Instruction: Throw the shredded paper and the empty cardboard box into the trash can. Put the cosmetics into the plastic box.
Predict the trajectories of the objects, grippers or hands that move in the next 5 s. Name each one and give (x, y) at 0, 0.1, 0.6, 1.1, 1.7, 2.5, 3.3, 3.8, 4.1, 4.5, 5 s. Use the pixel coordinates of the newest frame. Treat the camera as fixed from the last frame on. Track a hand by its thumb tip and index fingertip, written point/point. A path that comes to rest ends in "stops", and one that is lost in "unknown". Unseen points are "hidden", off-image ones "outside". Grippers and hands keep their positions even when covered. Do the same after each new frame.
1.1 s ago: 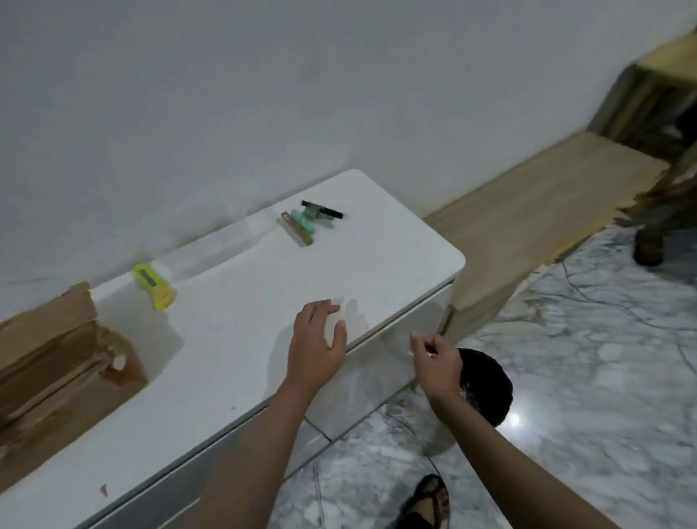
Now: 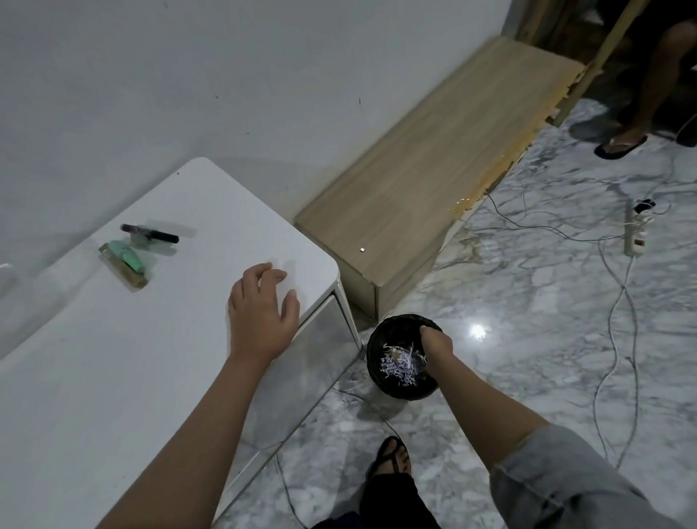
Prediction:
brown cardboard box: outside outside outside outside outside outside (347, 321) (520, 333) (481, 383) (481, 383) hidden
left hand: (290, 295)/(283, 278) (291, 295)/(283, 279) (211, 357)/(207, 325) outside outside outside (265, 330)/(257, 301) (460, 332)/(442, 309) (459, 333)/(433, 318) (434, 344)/(418, 330) (183, 366)/(168, 342)
right hand: (420, 331)/(421, 336) (420, 331)/(421, 334) (292, 320)/(288, 317) outside outside outside (419, 297)/(446, 251) (573, 318)/(593, 284) (511, 338)/(521, 312) (474, 325)/(476, 305) (239, 316)/(233, 293)

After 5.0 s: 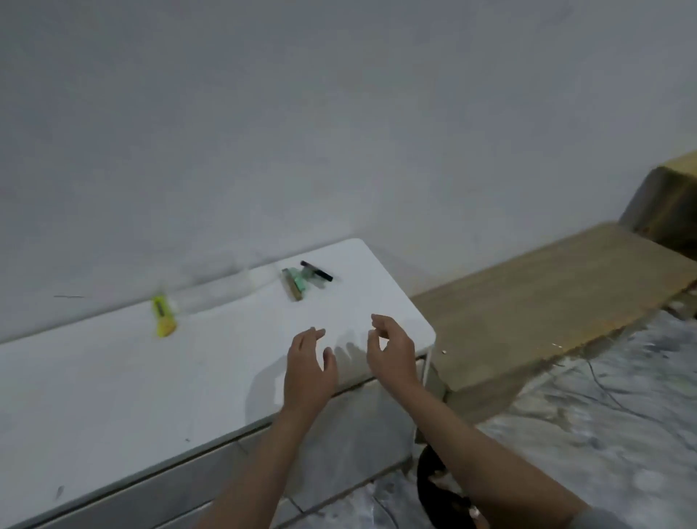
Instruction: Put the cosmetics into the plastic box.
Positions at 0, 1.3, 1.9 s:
bunch of cosmetic tubes and pens: (304, 278) (281, 264) (208, 275)
left hand: (327, 348)/(324, 331) (198, 290)/(163, 288) (193, 287)/(165, 283)
right hand: (372, 333)/(371, 319) (275, 270)/(285, 254) (215, 273)/(203, 265)

